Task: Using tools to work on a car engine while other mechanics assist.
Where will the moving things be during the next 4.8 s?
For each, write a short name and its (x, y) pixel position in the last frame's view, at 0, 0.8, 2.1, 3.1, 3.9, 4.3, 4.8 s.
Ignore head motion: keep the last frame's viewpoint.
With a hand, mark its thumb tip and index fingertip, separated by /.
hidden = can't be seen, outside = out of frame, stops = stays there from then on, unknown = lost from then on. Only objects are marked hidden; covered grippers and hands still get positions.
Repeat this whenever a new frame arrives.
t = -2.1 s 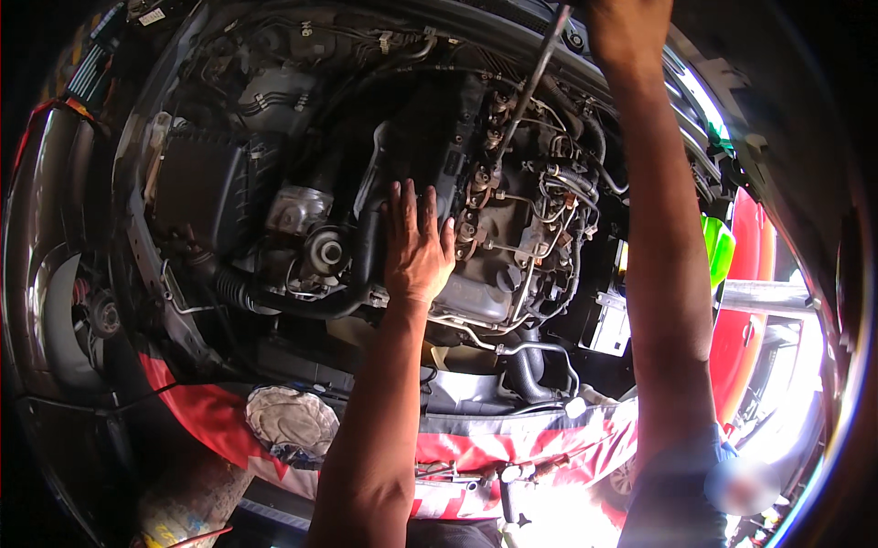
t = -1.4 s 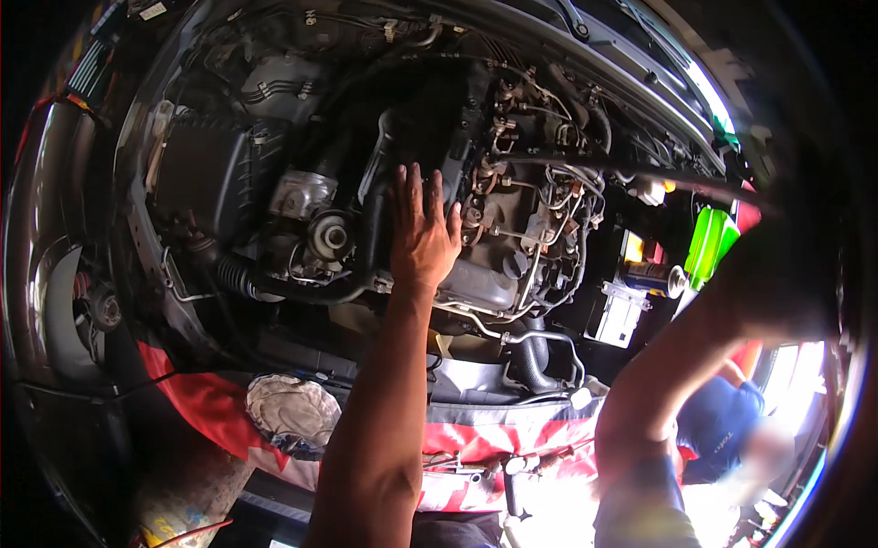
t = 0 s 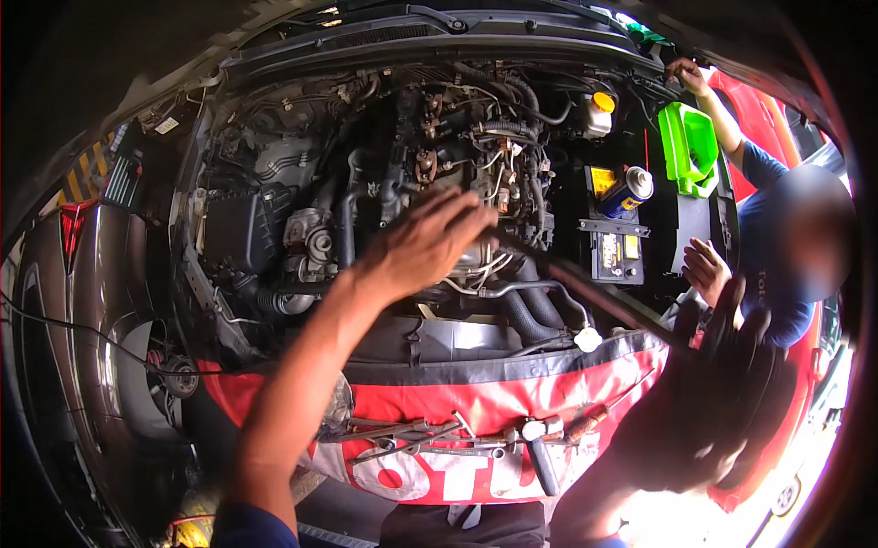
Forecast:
slide hammer puller with black ribbed weight: (631, 315) (528, 64) (390, 112) (338, 55) (363, 94) (362, 98) (368, 100)
left hand: (485, 236)/(491, 217) (461, 95)/(463, 81) (431, 115)/(431, 111) (412, 109)/(408, 110) (428, 110)/(431, 110) (428, 113)/(425, 111) (425, 112)/(423, 114)
right hand: (697, 328)/(750, 271) (450, 85)/(549, 29) (356, 136)/(410, 83) (347, 65)/(388, 3) (315, 83)/(325, 48) (326, 85)/(335, 55) (327, 90)/(333, 63)

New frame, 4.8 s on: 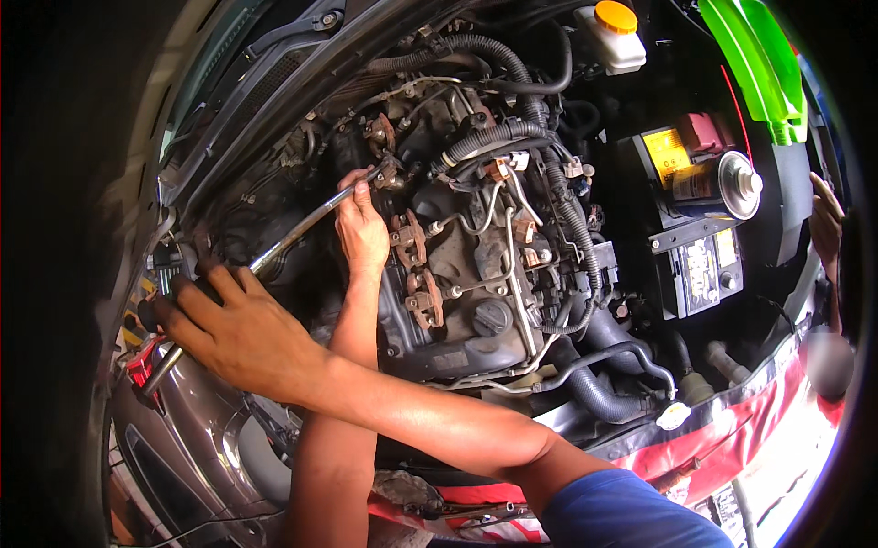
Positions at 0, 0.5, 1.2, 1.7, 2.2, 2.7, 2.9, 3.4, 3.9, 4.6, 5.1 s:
slide hammer puller with black ribbed weight: (263, 259) (253, 276) (255, 268) (246, 312) (298, 447) outside (544, 539) (526, 527) (511, 513) (508, 518) (516, 519)
metal T-handle socket wrench: (498, 525) (498, 525) (498, 525) (498, 525) (498, 525) (498, 525) (498, 525) (498, 525) (498, 525) (518, 493) (540, 526)
left hand: (360, 178)/(364, 172) (355, 179)/(361, 170) (360, 178)/(364, 174) (350, 183)/(354, 175) (300, 205)/(297, 184) (352, 442)/(351, 437) (399, 505)/(393, 501) (436, 522)/(430, 516) (431, 504)/(427, 497) stops
right hand: (198, 342)/(175, 310) (198, 364)/(170, 333) (195, 352)/(164, 313) (221, 403)/(187, 381) (349, 520)/(318, 529) outside/(634, 536) outside/(649, 527) (583, 533)/(577, 519) (560, 519)/(560, 518) (549, 463)/(561, 455) (593, 482)/(601, 477)

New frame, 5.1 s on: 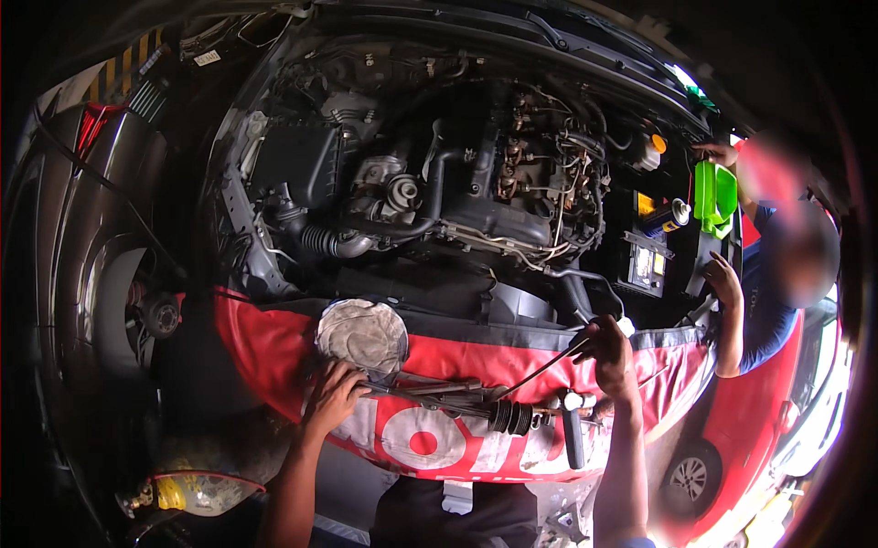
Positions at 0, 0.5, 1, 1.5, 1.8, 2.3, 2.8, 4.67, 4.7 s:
metal T-handle socket wrench: (543, 369) (622, 311) (588, 80) (529, 76) (533, 73) (534, 73) (536, 75) (526, 72) (526, 70)
left hand: (365, 389)/(361, 380) (366, 388)/(360, 374) (496, 169)/(483, 146) (490, 176)/(480, 152) unknown
right hand: (591, 325)/(589, 334) (686, 306)/(677, 301) (607, 77)/(611, 61) (542, 54)/(549, 46) (546, 39)/(555, 38) (550, 41)/(559, 40) (535, 36)/(543, 34) (517, 20)/(536, 29) (517, 18)/(536, 29)

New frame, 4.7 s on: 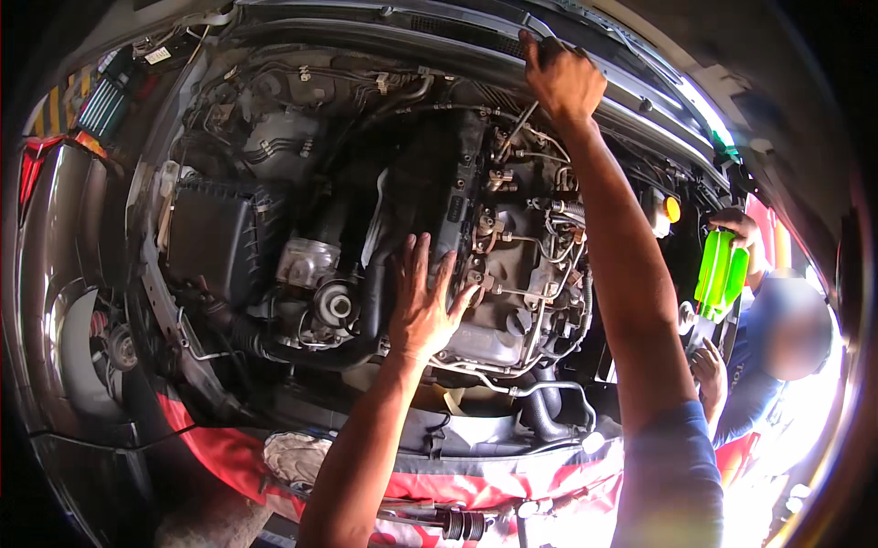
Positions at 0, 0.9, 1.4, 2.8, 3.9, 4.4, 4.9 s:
metal T-handle socket wrench: (524, 118) (533, 81) (547, 93) (548, 100) (520, 105) (579, 94) (525, 94)
left hand: (469, 288)/(454, 250) (466, 289)/(450, 252) (474, 284)/(455, 249) (482, 282)/(464, 248) (464, 289)/(451, 252) (507, 288)/(503, 252) unknown
right hand: (520, 32)/(545, 49) (573, 39)/(556, 8) (588, 49)/(574, 29) (563, 40)/(579, 27) (554, 39)/(552, 27) (572, 59)/(563, 57) (539, 35)/(521, 30)

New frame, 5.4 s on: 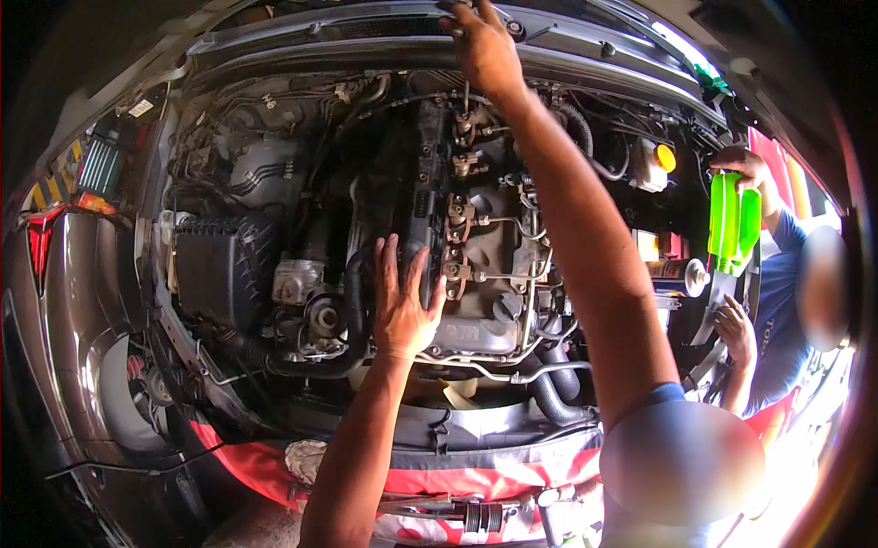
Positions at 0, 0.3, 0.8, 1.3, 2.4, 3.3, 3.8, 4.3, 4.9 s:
metal T-handle socket wrench: (466, 85) (479, 75) (469, 79) (499, 94) (453, 102) (479, 108) hidden hidden (471, 119)
crumpled dirty white rag: (305, 460) (305, 460) (305, 460) (305, 460) (305, 460) (305, 460) (332, 472) (304, 472) (502, 302)
right hand: (461, 21)/(449, 2) outside/(462, 3) (453, 34)/(435, 20) (495, 15)/outside (441, 50)/(428, 37) (473, 46)/(476, 49) unknown

